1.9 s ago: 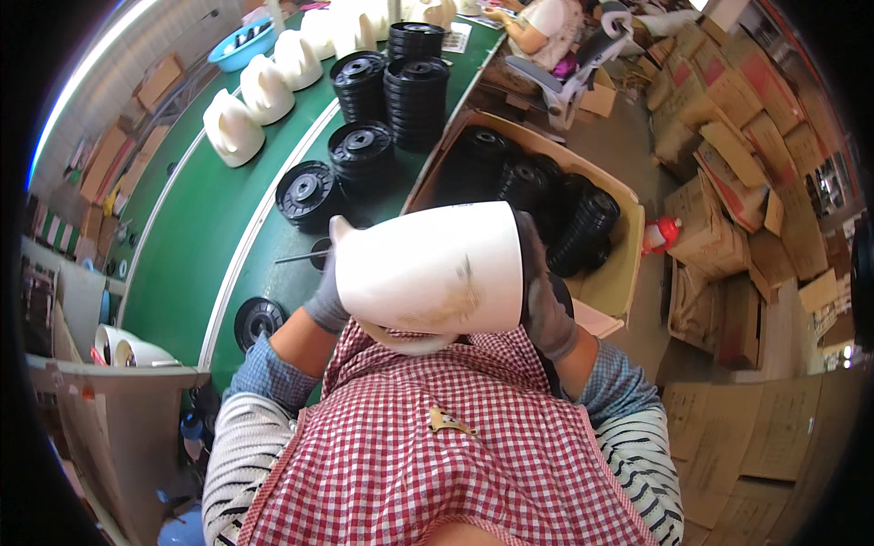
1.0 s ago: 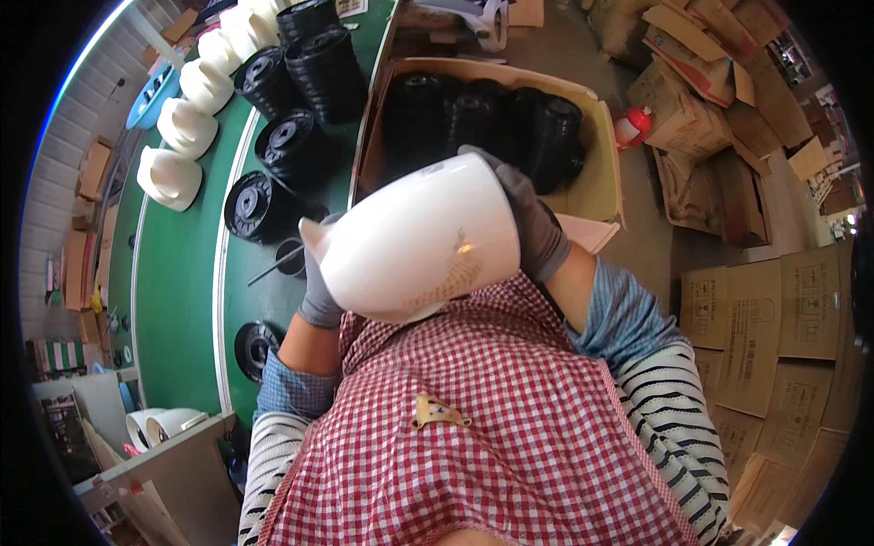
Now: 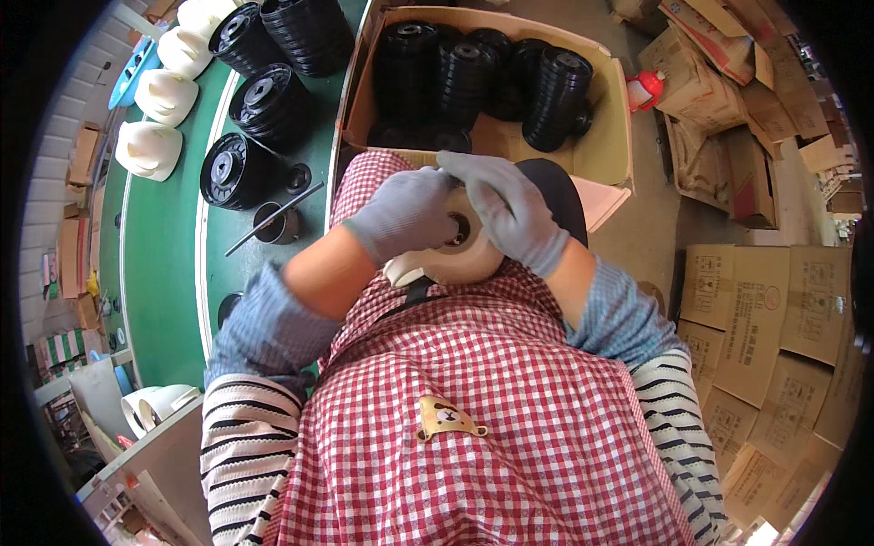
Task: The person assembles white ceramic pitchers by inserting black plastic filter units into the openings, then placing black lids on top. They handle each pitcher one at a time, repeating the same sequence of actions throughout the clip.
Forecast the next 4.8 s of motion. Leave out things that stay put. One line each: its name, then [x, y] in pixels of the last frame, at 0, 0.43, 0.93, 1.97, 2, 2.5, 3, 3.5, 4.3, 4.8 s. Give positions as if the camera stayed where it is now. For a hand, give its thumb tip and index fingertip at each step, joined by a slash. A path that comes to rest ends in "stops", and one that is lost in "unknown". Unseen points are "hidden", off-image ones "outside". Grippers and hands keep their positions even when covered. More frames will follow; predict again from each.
white pitcher with leaf print: [453, 243] [444, 224] [427, 215] [450, 228] [451, 225] [449, 244] [467, 215] stops
black round plastic base lid: hidden hidden hidden hidden hidden [474, 213] [461, 171] [473, 183] [449, 166] [433, 157]
metal socket wrench with T-bar handle: [276, 221] [276, 221] [276, 221] [276, 221] [276, 221] [276, 221] [323, 163] [474, 158] [432, 88] [456, 128]
left hand: [446, 222]/[443, 193] [438, 279]/[446, 220] [429, 270]/[436, 215] [365, 232]/[399, 271] [372, 228]/[408, 260] [405, 273]/[398, 226] [280, 183]/[284, 172] [437, 153]/[434, 143] [474, 149]/[487, 131] [557, 226]/[561, 206]
right hand: [467, 179]/[449, 151] [464, 278]/[461, 225] [451, 251]/[444, 221] [489, 189]/[477, 173] [499, 190]/[484, 169] [479, 191]/[463, 157] [437, 133]/[418, 69] [510, 168]/[479, 132] [562, 65]/[458, 69] [450, 96]/[410, 120]

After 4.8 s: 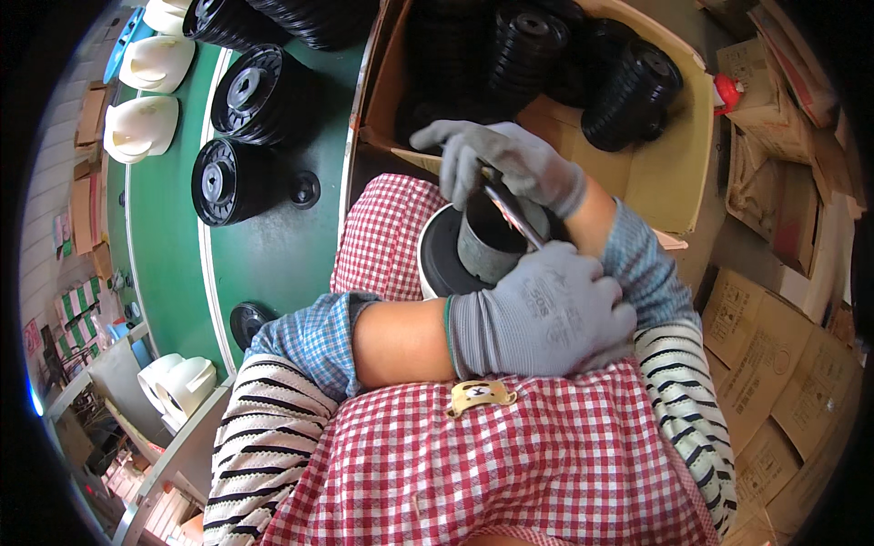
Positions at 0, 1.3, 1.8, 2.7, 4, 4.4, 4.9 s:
white pitcher with leaf print: [444, 266] [143, 287] [135, 180] [135, 173] stops
white pitcher with leaf print: [187, 385] [187, 385] [187, 385] [157, 378] [306, 297] [264, 332] [275, 284]
black round plastic base lid: [247, 87] [247, 87] [247, 87] [247, 87] [247, 87] [299, 58] [425, 378]
metal socket wrench with T-bar handle: [500, 225] [301, 240] [267, 264] stops
left hand: [591, 347]/[604, 324] [161, 332]/[159, 312] [133, 188]/[143, 194] [175, 364]/[163, 366] [298, 265]/[312, 231] [261, 289]/[267, 257] [267, 272]/[272, 230]
right hand: [498, 162]/[439, 169] [322, 225]/[345, 206] [363, 212]/[351, 193] [295, 296]/[267, 256] [223, 253]/[223, 201] [310, 34]/[330, 31] [451, 408]/[423, 367]

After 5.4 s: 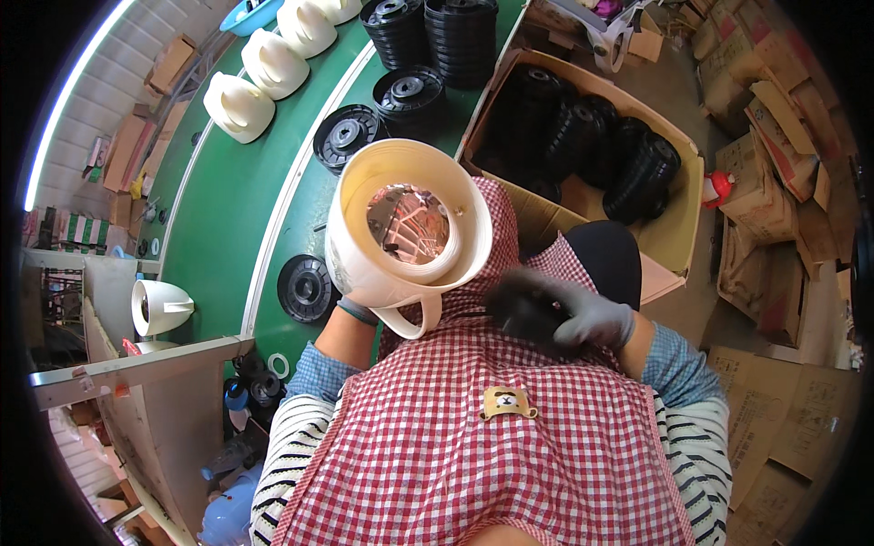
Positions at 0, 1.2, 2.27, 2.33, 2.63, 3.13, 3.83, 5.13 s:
white pitcher with leaf print: [407, 232] [469, 217] [488, 252] [492, 250] [527, 251] [527, 241] [560, 267] [546, 283]
black round plastic base lid: [535, 315] [567, 199] [589, 270] [595, 270] [610, 265] [629, 260] hidden hidden
left hand: [407, 247]/[421, 204] [374, 182]/[441, 179] [437, 180]/[484, 197] [439, 173]/[489, 191] [484, 220]/[491, 172] [426, 162]/[498, 192] [531, 285]/[563, 231] [520, 307]/[532, 234]
right hand: [571, 342]/[506, 268] [575, 218]/[550, 153] [568, 331]/[604, 205] [579, 324]/[609, 191] [592, 216]/[546, 207] [624, 263]/[624, 192] [597, 251]/[596, 211] [547, 250]/[536, 230]

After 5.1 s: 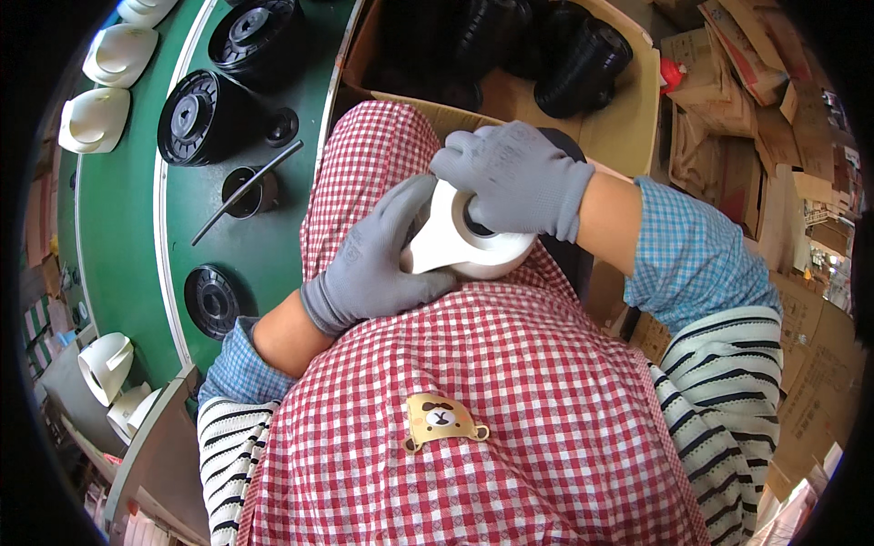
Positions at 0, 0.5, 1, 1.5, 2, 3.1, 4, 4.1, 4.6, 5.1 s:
white pitcher with leaf print: [475, 232] [487, 208] [472, 227] [476, 221] [476, 221] [476, 221] [476, 221] [476, 221] [459, 194] [80, 238]
black round plastic base lid: hidden hidden [494, 206] [524, 186] [509, 176] [494, 156] [509, 151] [509, 151] [471, 131] hidden
metal socket wrench with T-bar handle: [249, 191] [249, 191] [249, 191] [362, 116] [518, 138] [527, 102] [531, 97] [536, 85] [491, 45] [230, 213]
left hand: [446, 285]/[446, 183] [377, 214]/[400, 256] [406, 262]/[398, 225] [291, 148]/[306, 119] [464, 108]/[482, 96] [503, 92]/[514, 73] [395, 83]/[405, 144] [391, 89]/[403, 128] [420, 236]/[441, 222] [113, 265]/[103, 259]
right hand: [471, 193]/[453, 168] [548, 192]/[544, 164] [523, 188]/[513, 142] [510, 110]/[495, 24] [548, 158]/[531, 121] [578, 87]/[478, 61] [527, 137]/[533, 140] [532, 127]/[534, 131] [532, 42]/[531, 65] [302, 164]/[327, 153]

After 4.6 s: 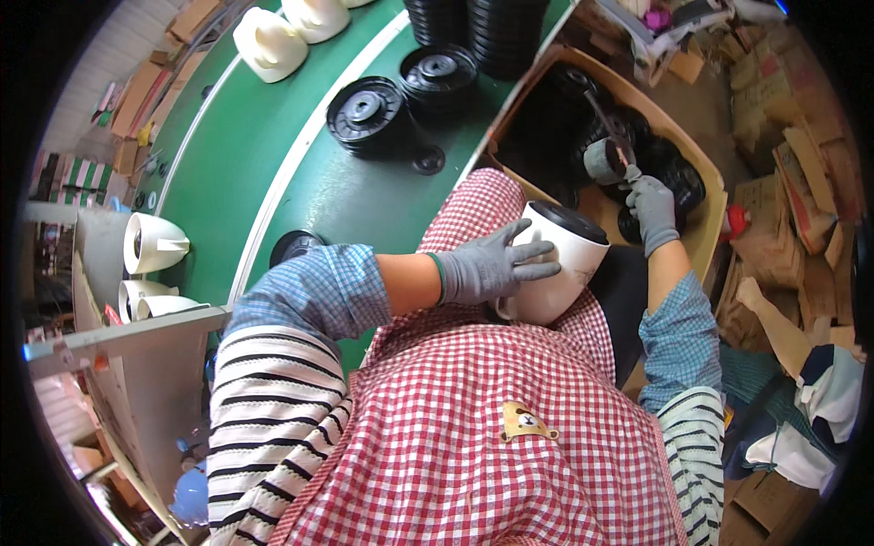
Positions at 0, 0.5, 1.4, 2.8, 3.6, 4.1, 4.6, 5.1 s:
white pitcher with leaf print: [552, 263] [218, 132] [241, 79] stops
white pitcher with leaf print: [154, 243] [154, 243] [149, 261] [409, 225] [330, 232] [396, 207] [414, 221] [456, 237]
black round plastic base lid: [437, 67] [437, 67] [437, 67] [437, 67] [481, 71] [497, 362] [507, 365] [540, 235]
metal socket wrench with T-bar handle: [608, 154] [399, 196] [390, 183] stops
left hand: [507, 290]/[527, 284] [223, 180]/[215, 169] [165, 249]/[147, 251] [423, 229]/[449, 205] [301, 226]/[326, 203] [335, 195]/[370, 168] [399, 223]/[427, 194] [427, 221]/[453, 197]
right hand: [629, 164]/[624, 183] [430, 198]/[451, 199] [543, 193]/[533, 183] [447, 152]/[417, 151] [506, 50]/[510, 49] [555, 404]/[514, 361] [543, 413]/[474, 316] [563, 321]/[562, 183]

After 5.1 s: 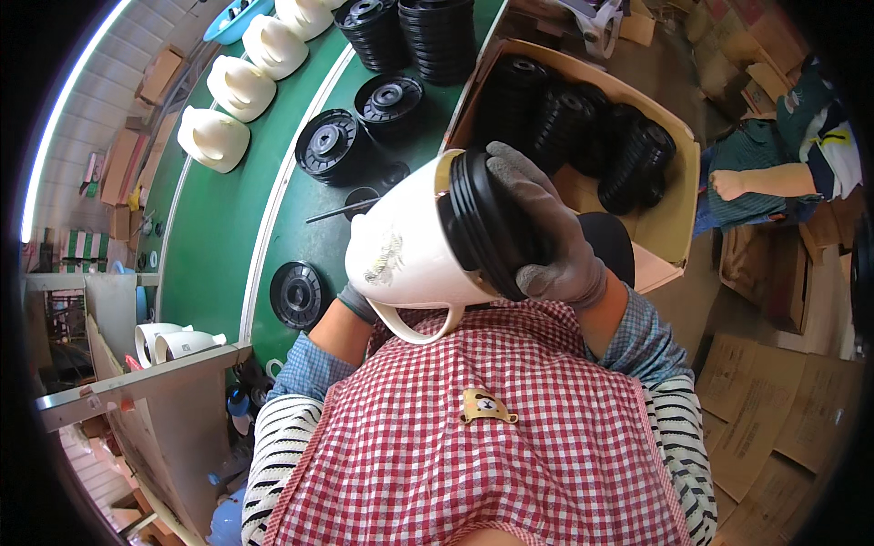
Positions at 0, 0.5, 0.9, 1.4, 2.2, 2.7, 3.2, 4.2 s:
white pitcher with leaf print: [417, 243] [435, 244] [444, 233] [439, 237] [474, 244] [480, 265] [473, 246] [478, 259]
black round plastic base lid: [492, 225] [519, 221] [540, 218] [538, 231] [589, 247] [586, 272] [567, 245] [577, 279]
left hand: [399, 234]/[421, 207] [394, 203]/[444, 190] [371, 193]/[433, 191] [359, 185]/[435, 190] [416, 201]/[456, 190] [395, 187]/[485, 202] [373, 194]/[451, 198] [385, 181]/[452, 198]
right hand: [519, 301]/[494, 173] [525, 301]/[508, 186] [546, 262]/[538, 161] [539, 301]/[550, 168] [589, 254]/[588, 149] [581, 301]/[585, 177] [620, 146]/[618, 86] [566, 317]/[589, 201]

